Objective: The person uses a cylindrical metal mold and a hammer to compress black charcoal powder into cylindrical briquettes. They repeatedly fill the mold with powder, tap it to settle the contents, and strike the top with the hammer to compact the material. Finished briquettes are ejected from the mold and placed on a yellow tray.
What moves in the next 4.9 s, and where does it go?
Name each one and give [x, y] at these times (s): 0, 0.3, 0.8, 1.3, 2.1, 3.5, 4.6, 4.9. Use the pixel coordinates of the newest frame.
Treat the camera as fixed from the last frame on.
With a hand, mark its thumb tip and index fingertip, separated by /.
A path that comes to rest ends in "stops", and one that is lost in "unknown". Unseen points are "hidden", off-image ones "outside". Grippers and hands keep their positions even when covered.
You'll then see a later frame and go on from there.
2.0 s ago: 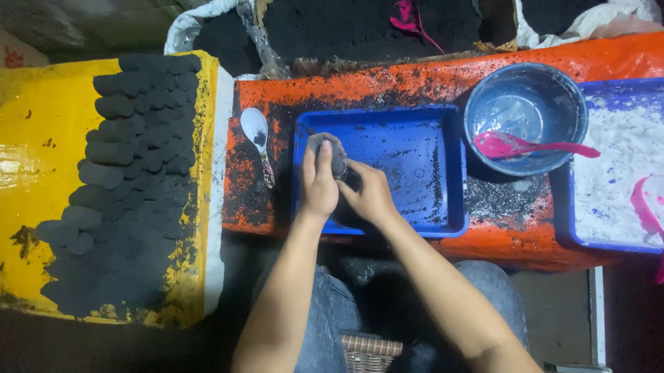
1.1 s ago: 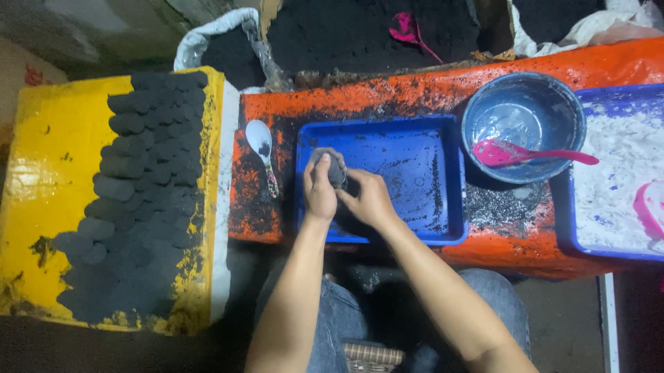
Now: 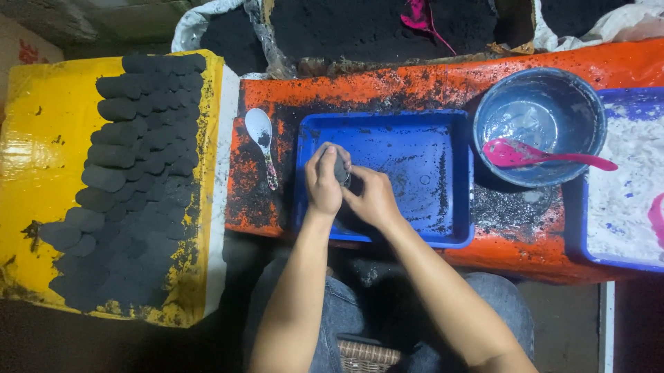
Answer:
left hand: [334, 146]/[349, 165] [333, 145]/[349, 164] [333, 147]/[349, 169] [336, 148]/[351, 170] [340, 147]/[353, 170] [336, 153]/[352, 163] [335, 152]/[348, 153] [349, 169]/[342, 154]

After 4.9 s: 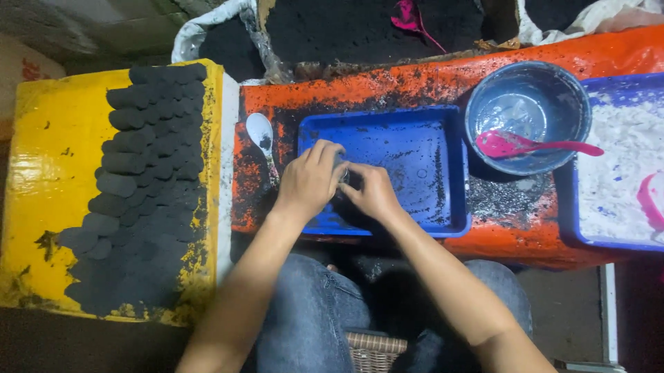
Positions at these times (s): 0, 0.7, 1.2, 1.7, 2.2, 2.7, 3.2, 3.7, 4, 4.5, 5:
black tamping rod: [341, 166] hidden hidden hidden hidden hidden hidden hidden [343, 172] [342, 211] [357, 222]
left hand: [348, 164]/[341, 151] [350, 154]/[334, 155] [341, 153]/[332, 155] [339, 155]/[331, 157] [339, 156]/[333, 159] [347, 150]/[338, 149] [345, 156]/[339, 155] [348, 156]/[339, 155] [342, 151]/[320, 153] [335, 170]/[354, 193] [347, 164]/[363, 179]
right hand: [340, 184]/[342, 168] [340, 183]/[341, 171] [339, 185]/[342, 169] [338, 186]/[342, 169] [339, 184]/[342, 174] [341, 185]/[344, 173] [342, 184]/[343, 174] [341, 183]/[345, 177] [340, 187]/[341, 170] [342, 202]/[343, 184] [367, 215]/[369, 216]

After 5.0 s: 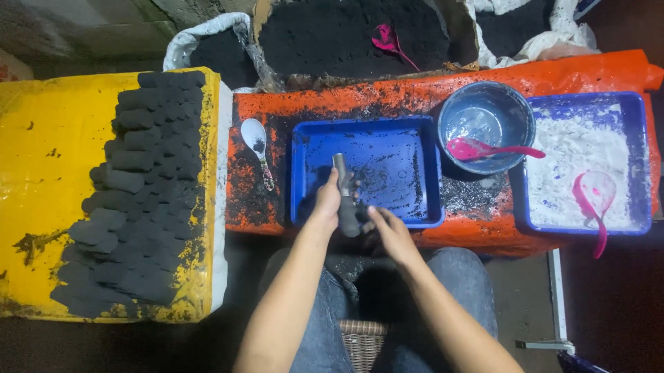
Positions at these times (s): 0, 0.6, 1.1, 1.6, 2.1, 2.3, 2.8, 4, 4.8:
black tamping rod: [350, 216] [366, 214] [362, 197] [360, 196] [363, 200] [363, 199] [361, 199] [370, 201] [383, 202]
left hand: [340, 165]/[353, 178] [356, 153]/[356, 170] [339, 145]/[348, 162] [340, 144]/[346, 162] [342, 150]/[355, 167] [345, 154]/[356, 170] [341, 150]/[352, 166] [358, 161]/[362, 179] [348, 151]/[356, 170]
right hand: [361, 207]/[360, 210] [358, 220]/[373, 216] [357, 208]/[372, 203] [354, 208]/[370, 200] [353, 205]/[368, 199] [354, 202]/[368, 195] [354, 206]/[368, 201] [362, 207]/[374, 198] [386, 224]/[402, 216]

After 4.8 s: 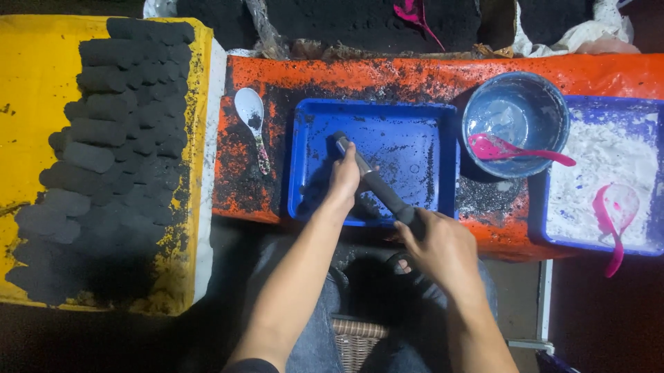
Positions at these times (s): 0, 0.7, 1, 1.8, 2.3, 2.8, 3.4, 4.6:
cylindrical metal mold: [355, 157] [366, 162] [365, 161] [345, 162] [348, 176] [358, 171] [369, 183] [369, 188]
black tamping rod: [394, 203] [406, 207] [403, 208] [437, 196] [436, 203] hidden hidden hidden
cylindrical charcoal briquette: [339, 137] [351, 141] [350, 137] [344, 136] [354, 149] [379, 154] [395, 171] [402, 176]
left hand: [359, 140]/[363, 162] [361, 144]/[372, 166] [360, 142]/[370, 165] [351, 152]/[351, 166] [352, 167]/[356, 178] [367, 178]/[358, 168] [375, 191]/[373, 178] [370, 193]/[372, 196]
right hand: [397, 230]/[414, 220] [413, 235]/[427, 240] [409, 233]/[423, 234] [436, 211]/[452, 206] [425, 229]/[455, 226] [395, 149]/[410, 138] [389, 173]/[388, 155] [398, 181]/[397, 166]

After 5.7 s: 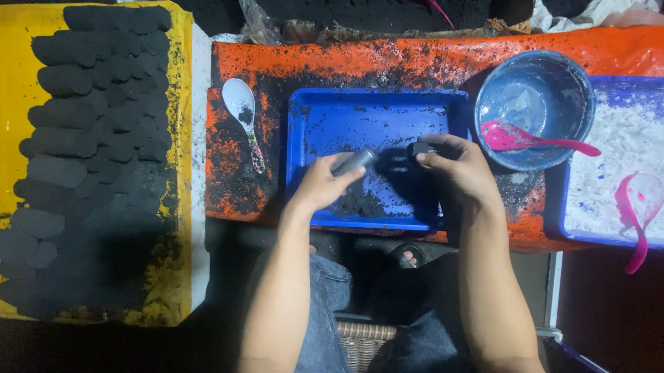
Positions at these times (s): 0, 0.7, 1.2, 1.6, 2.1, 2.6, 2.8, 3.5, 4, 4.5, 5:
cylindrical metal mold: [354, 164] [314, 149] stops
cylindrical charcoal briquette: [420, 151] [417, 148] [413, 150] [408, 151] [395, 167] [357, 207] [342, 207] [349, 207] [346, 210] outside [37, 132]
left hand: [367, 173]/[362, 161] [333, 150]/[315, 132] [332, 149]/[313, 133] [338, 154]/[307, 131] [391, 201]/[357, 167] [352, 217]/[346, 195] [338, 222]/[333, 195] [334, 231]/[339, 202] [330, 223]/[331, 200] outside [51, 154]/[27, 116]
right hand: [412, 156]/[422, 140] [409, 154]/[419, 137] [406, 158]/[414, 138] [402, 162]/[411, 142] [384, 169]/[398, 152] [351, 205]/[366, 180] [338, 207]/[353, 181] [335, 225]/[347, 191] [335, 224]/[349, 183] [375, 202]/[373, 184] [379, 197]/[378, 183]

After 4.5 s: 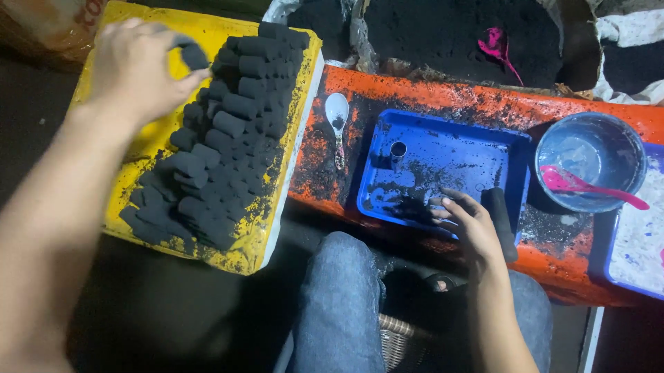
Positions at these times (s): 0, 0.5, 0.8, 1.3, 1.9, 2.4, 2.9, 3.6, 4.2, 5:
cylindrical metal mold: [398, 152] [398, 152] [398, 152] [398, 152] [398, 152] [398, 152] [398, 152] [398, 152] [398, 152] [434, 166]
cylindrical charcoal briquette: [193, 55] [213, 98] [214, 97] [216, 98] hidden hidden hidden hidden hidden hidden
left hand: [207, 75]/[183, 44] [217, 114]/[211, 86] [214, 113]/[216, 85] [215, 113]/[227, 87] [211, 111]/[226, 87] [206, 104]/[230, 83] [210, 109]/[231, 83] unknown
right hand: [445, 201]/[442, 190] [447, 200]/[445, 191] [446, 199]/[444, 190] [446, 199]/[443, 191] [441, 196]/[442, 192] [445, 199]/[441, 192] [445, 198]/[442, 191] [492, 194]/[498, 198] [490, 188]/[497, 185] [464, 187]/[471, 182]

